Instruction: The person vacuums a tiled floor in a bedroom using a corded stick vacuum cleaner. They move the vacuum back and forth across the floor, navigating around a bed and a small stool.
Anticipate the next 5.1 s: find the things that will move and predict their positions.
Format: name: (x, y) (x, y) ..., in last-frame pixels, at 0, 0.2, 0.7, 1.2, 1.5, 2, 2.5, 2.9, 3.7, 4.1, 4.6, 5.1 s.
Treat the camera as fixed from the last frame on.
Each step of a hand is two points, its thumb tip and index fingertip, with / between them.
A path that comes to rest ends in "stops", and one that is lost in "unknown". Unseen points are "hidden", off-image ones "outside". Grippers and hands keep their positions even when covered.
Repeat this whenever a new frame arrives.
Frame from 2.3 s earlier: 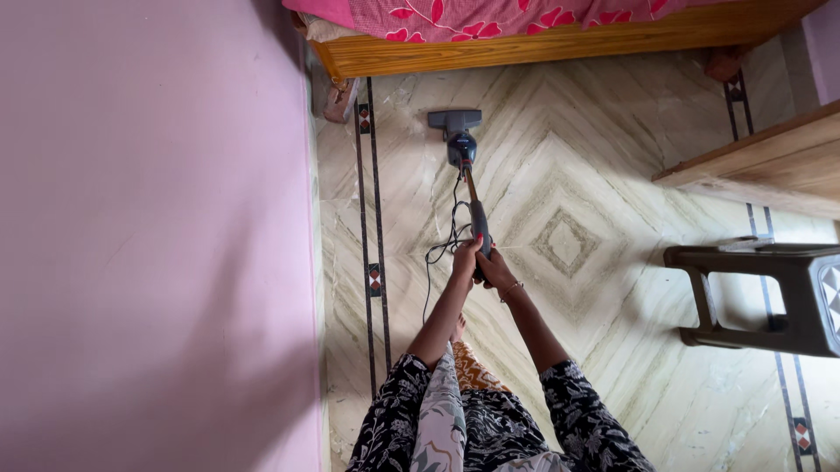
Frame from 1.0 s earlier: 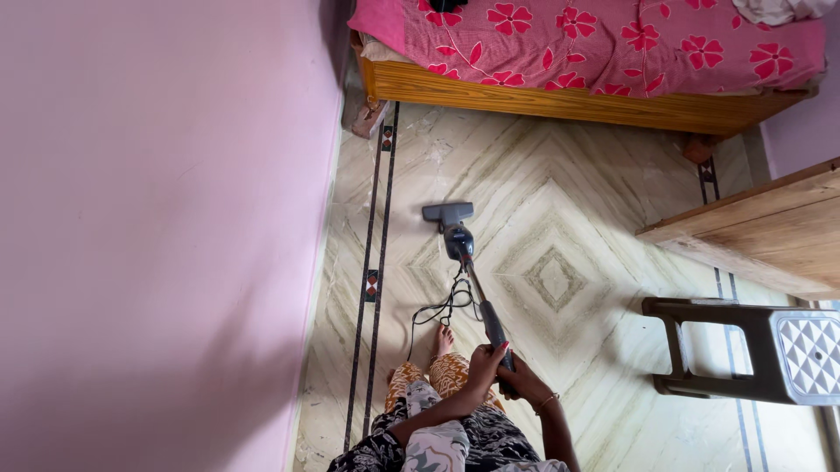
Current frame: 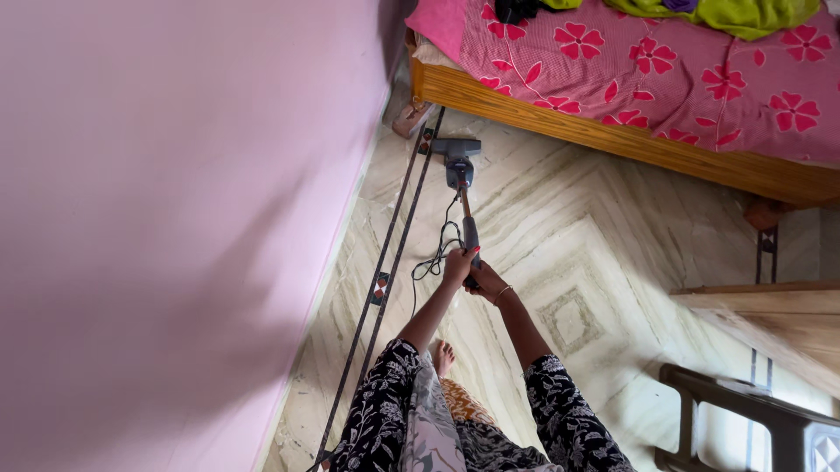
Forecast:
grey and blue corded stick vacuum cleaner: (462, 184) (465, 168) (455, 226) (427, 345) (421, 390) (435, 399) (435, 407) outside outside outside outside outside
left hand: (482, 242)/(474, 254) (482, 219)/(472, 229) (465, 310)/(460, 319) (435, 432)/(429, 437) (419, 469)/(418, 464) (440, 468)/(440, 459) outside outside outside outside outside outside
right hand: (462, 261)/(462, 267) (464, 234)/(460, 243) (442, 321)/(437, 332) (412, 451)/(407, 460) outside outside outside outside outside outside outside outside

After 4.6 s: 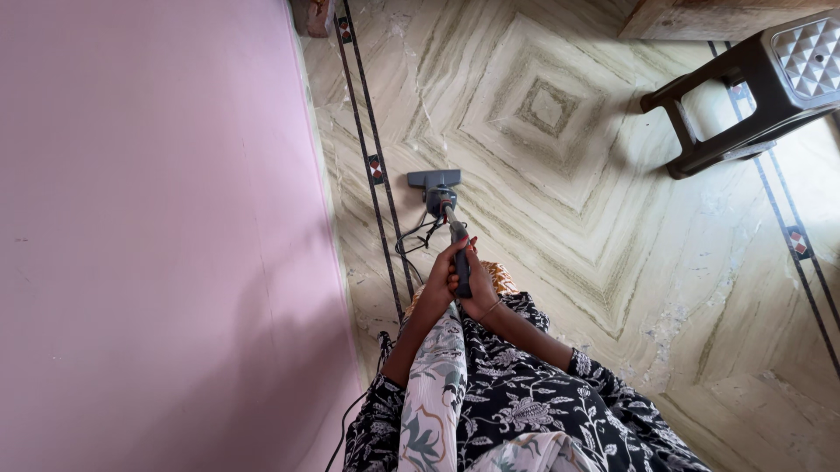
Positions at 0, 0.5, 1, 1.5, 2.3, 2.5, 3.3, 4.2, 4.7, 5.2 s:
grey and blue corded stick vacuum cleaner: (446, 210) (447, 184) (448, 214) (449, 192) (457, 211) (458, 200) (460, 207) (454, 176) (451, 206) (447, 164)
left hand: (460, 243)/(459, 258) (462, 239)/(464, 253) (466, 257)/(462, 272) (466, 244)/(472, 255) (469, 256)/(474, 266) (468, 248)/(471, 257) (466, 258)/(470, 266) (457, 223)/(469, 239) (460, 249)/(475, 255) (457, 217)/(470, 230)
right hand: (471, 251)/(456, 263) (468, 243)/(454, 258) (477, 262)/(464, 272) (472, 252)/(459, 263) (479, 261)/(468, 272) (478, 252)/(466, 261) (484, 255)/(472, 269) (465, 229)/(457, 243) (471, 257)/(457, 268) (463, 224)/(450, 242)

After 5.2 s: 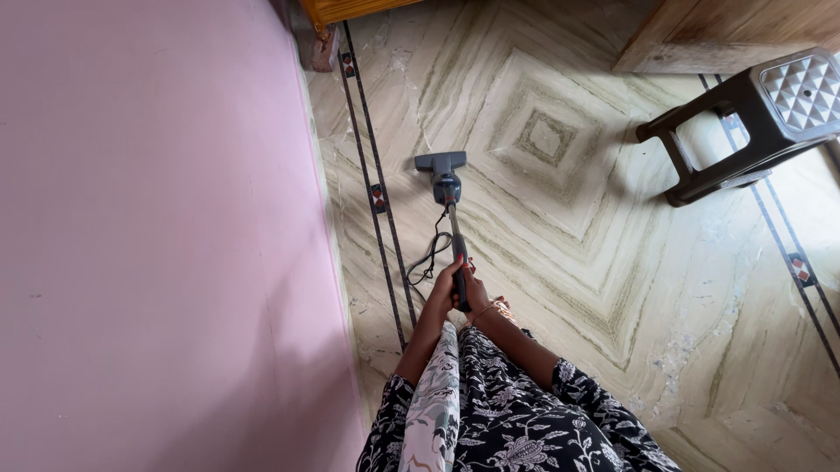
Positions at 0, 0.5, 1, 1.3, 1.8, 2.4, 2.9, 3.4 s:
grey and blue corded stick vacuum cleaner: (450, 202) (453, 241) (447, 224) (446, 198) (448, 244) (446, 200) (455, 232) (449, 222)
left hand: (460, 255)/(473, 267) (468, 282)/(476, 298) (458, 268)/(465, 281) (463, 250)/(470, 264) (467, 283)/(476, 294) (457, 252)/(462, 264) (470, 276)/(470, 291) (442, 268)/(447, 278)
right hand: (467, 262)/(453, 280) (476, 295)/(465, 308) (463, 281)/(451, 292) (466, 261)/(454, 273) (476, 293)/(464, 305) (460, 260)/(446, 271) (475, 286)/(460, 294) (452, 298)/(447, 297)

